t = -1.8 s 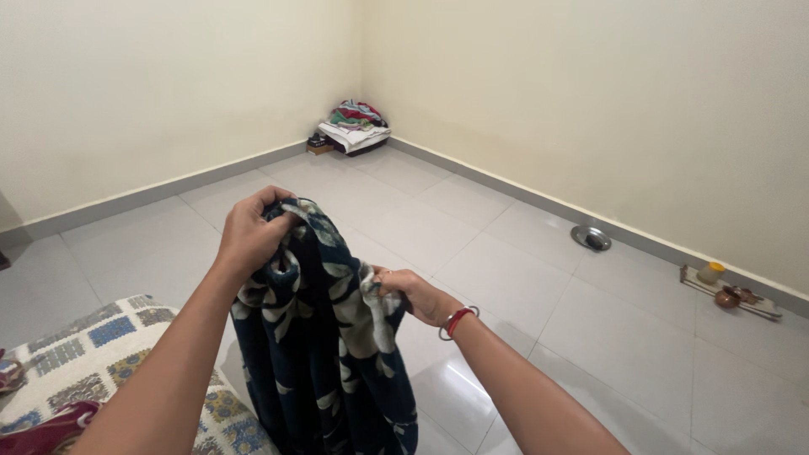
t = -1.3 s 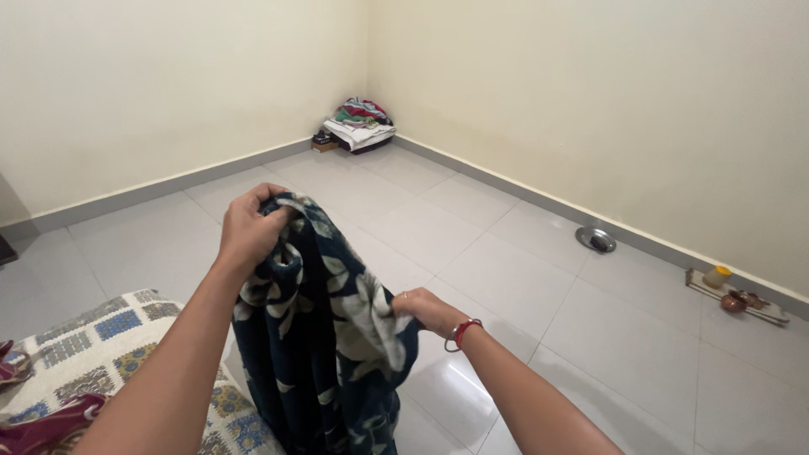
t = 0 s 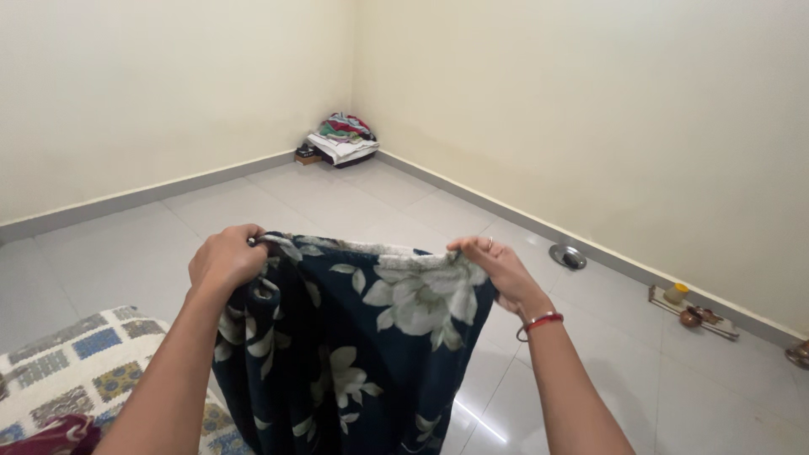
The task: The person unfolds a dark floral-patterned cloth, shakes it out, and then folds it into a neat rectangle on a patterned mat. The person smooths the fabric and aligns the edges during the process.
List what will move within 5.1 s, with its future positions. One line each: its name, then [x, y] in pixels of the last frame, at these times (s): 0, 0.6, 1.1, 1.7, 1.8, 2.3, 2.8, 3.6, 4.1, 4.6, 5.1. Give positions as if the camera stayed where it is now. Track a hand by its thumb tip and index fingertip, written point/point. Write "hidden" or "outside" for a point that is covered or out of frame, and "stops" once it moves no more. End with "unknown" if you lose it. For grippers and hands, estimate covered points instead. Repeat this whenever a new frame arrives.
dark floral-patterned cloth: [348, 344] [337, 357] [343, 361] [334, 381] [331, 391] [355, 397] [357, 400] [366, 402] [356, 394] [344, 388] [362, 372]
left hand: [265, 247]/[263, 238] [260, 258]/[256, 247] [273, 264]/[268, 254] [265, 253]/[232, 259] [281, 252]/[256, 263] [364, 297]/[347, 275] [361, 299]/[359, 284] [357, 304]/[341, 266] [387, 282]/[376, 293] [372, 252]/[362, 285] [357, 222]/[339, 266]
right hand: [463, 245]/[451, 250] [458, 261]/[459, 249] [456, 254]/[464, 255] [399, 276]/[407, 261] [373, 290]/[379, 273] [366, 302]/[366, 282] [376, 299]/[380, 287] [370, 302]/[379, 277] [374, 305]/[390, 252] [366, 331]/[365, 299] [393, 312]/[394, 304]

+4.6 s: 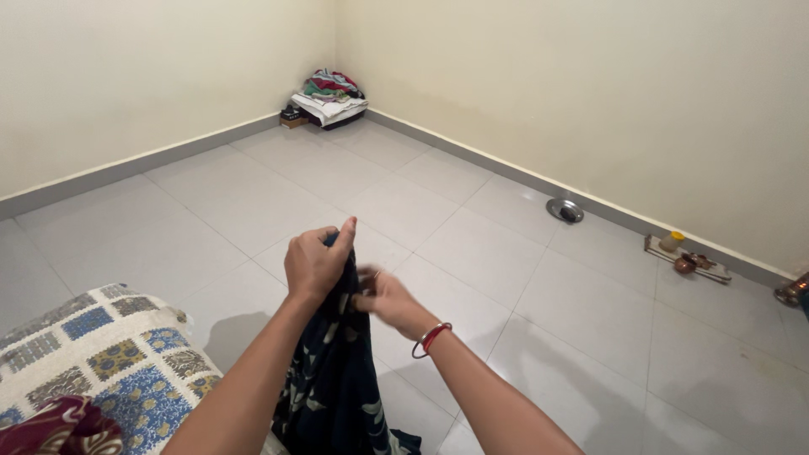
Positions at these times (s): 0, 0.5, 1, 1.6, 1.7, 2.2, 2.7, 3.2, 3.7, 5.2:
dark floral-patterned cloth: [332, 359] [348, 343] [333, 343] [334, 336] [333, 335] [329, 324] [325, 328] [327, 339] [320, 345] [296, 337]
left hand: [353, 220]/[346, 254] [334, 189]/[319, 236] [349, 190]/[323, 237] [341, 185]/[322, 233] [324, 185]/[310, 230] [232, 179]/[210, 222] [267, 147]/[282, 178] [306, 157]/[312, 197] [301, 163]/[303, 204] [256, 163]/[263, 209]
right hand: [352, 302]/[350, 269] [378, 282]/[380, 273] [335, 303]/[359, 290] [357, 323]/[364, 305] [367, 316]/[370, 310] [366, 268]/[368, 255] [354, 321]/[356, 308] [334, 270]/[342, 263] [312, 289]/[311, 294] [326, 333]/[324, 306]

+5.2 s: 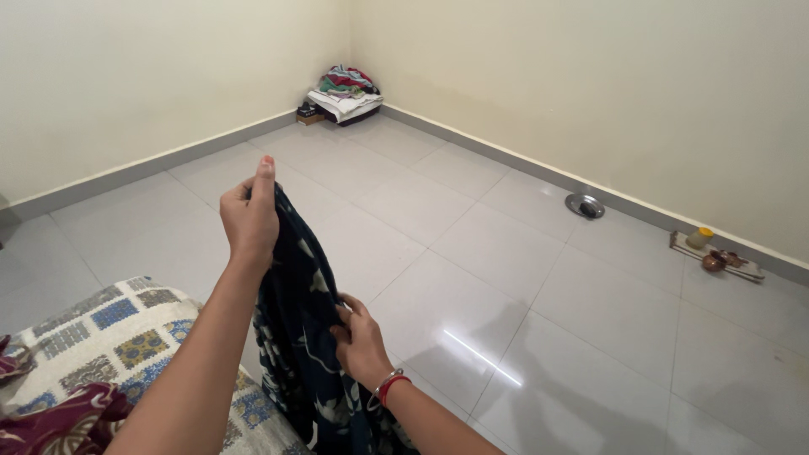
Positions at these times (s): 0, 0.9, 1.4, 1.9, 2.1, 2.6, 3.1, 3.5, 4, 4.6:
dark floral-patterned cloth: [307, 332] [314, 346] [301, 344] [291, 342] [291, 345] [308, 355] [313, 352] [297, 349] [308, 346] [327, 305]
left hand: [266, 158]/[274, 205] [233, 169]/[246, 200] [196, 171]/[213, 198] [231, 169]/[251, 209] [228, 172]/[244, 214] [197, 182]/[210, 206] [222, 178]/[238, 208] [249, 184]/[256, 214] [220, 179]/[235, 200] [191, 149]/[215, 197]
right hand: [337, 328]/[336, 301] [353, 305]/[351, 299] [339, 329]/[340, 318] [298, 344]/[331, 299] [309, 344]/[332, 304] [349, 320]/[352, 311] [350, 330]/[353, 315] [319, 359]/[328, 323] [345, 320]/[352, 314] [380, 254]/[398, 268]

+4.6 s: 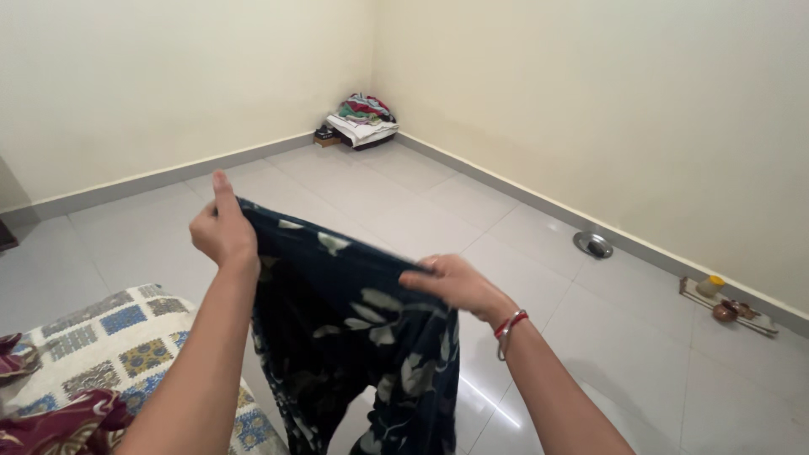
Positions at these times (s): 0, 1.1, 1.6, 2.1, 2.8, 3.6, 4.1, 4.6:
dark floral-patterned cloth: [350, 329] [376, 387] [348, 368] [368, 382] [363, 401] [347, 383] [341, 358] [332, 367]
left hand: [235, 168]/[250, 214] [394, 335]/[386, 307] [274, 245]/[264, 248] [414, 302]/[393, 296] [385, 307]/[418, 274] [332, 280]/[353, 270] [306, 255]/[314, 246] [319, 255]/[326, 244]
right hand: [406, 281]/[422, 296] [395, 313]/[400, 307] [406, 297]/[402, 294] [403, 292]/[420, 315] [390, 307]/[395, 291] [380, 326]/[385, 312] [400, 310]/[398, 327] [364, 325]/[368, 327]

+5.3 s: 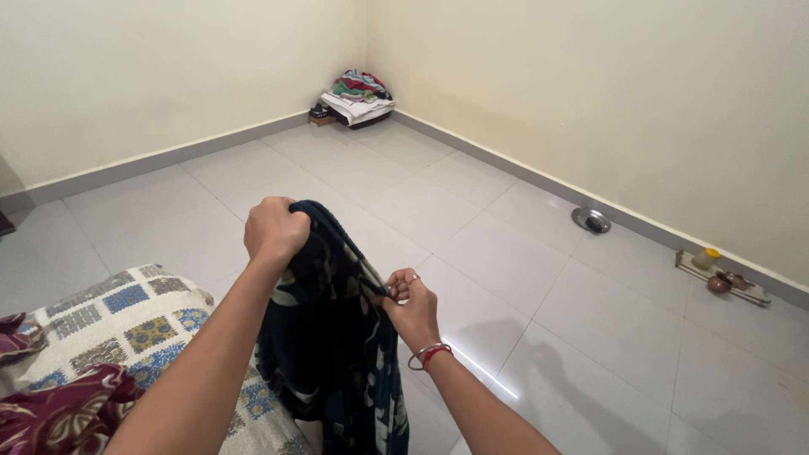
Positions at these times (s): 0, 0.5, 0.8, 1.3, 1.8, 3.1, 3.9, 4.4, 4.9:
left hand: [290, 224]/[299, 212] [321, 228]/[335, 211] [322, 230]/[334, 221] [324, 225]/[334, 212] [325, 228]/[334, 214] [314, 225]/[320, 211] [334, 233]/[341, 221] [329, 232]/[335, 222] [326, 234]/[333, 226]
right hand: [378, 297]/[389, 286] [357, 267]/[369, 258] [390, 233]/[388, 233] [371, 288]/[361, 282] [359, 290]/[380, 276] [387, 304]/[382, 294] [352, 310]/[379, 289] [374, 314]/[380, 295] [363, 320]/[361, 300]

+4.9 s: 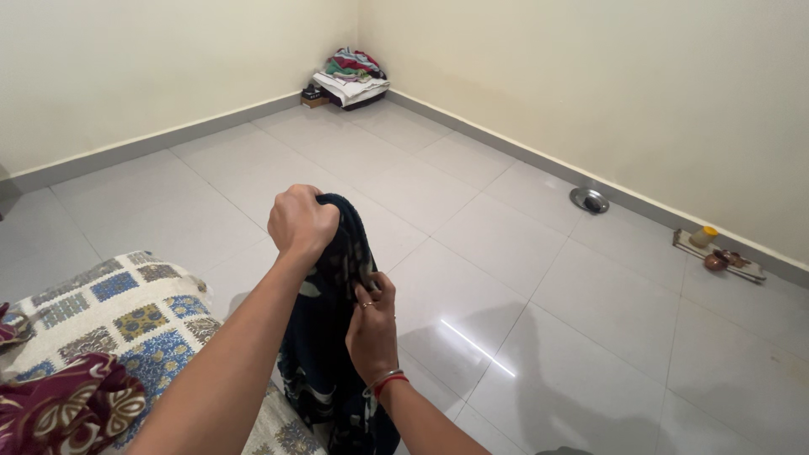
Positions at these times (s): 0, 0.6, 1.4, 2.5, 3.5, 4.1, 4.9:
dark floral-patterned cloth: [326, 329] [328, 327] [338, 333] [346, 324] [338, 319] [337, 323] [363, 295]
left hand: [317, 217]/[325, 209] [318, 215]/[324, 208] [329, 221]/[336, 216] [328, 217]/[333, 212] [313, 203]/[316, 200] [301, 200]/[305, 192] [283, 192]/[292, 171]
right hand: [359, 304]/[356, 284] [368, 301]/[369, 283] [370, 300]/[376, 298] [382, 300]/[387, 299] [366, 309]/[375, 309] [379, 301]/[388, 285] [429, 234]/[434, 228]

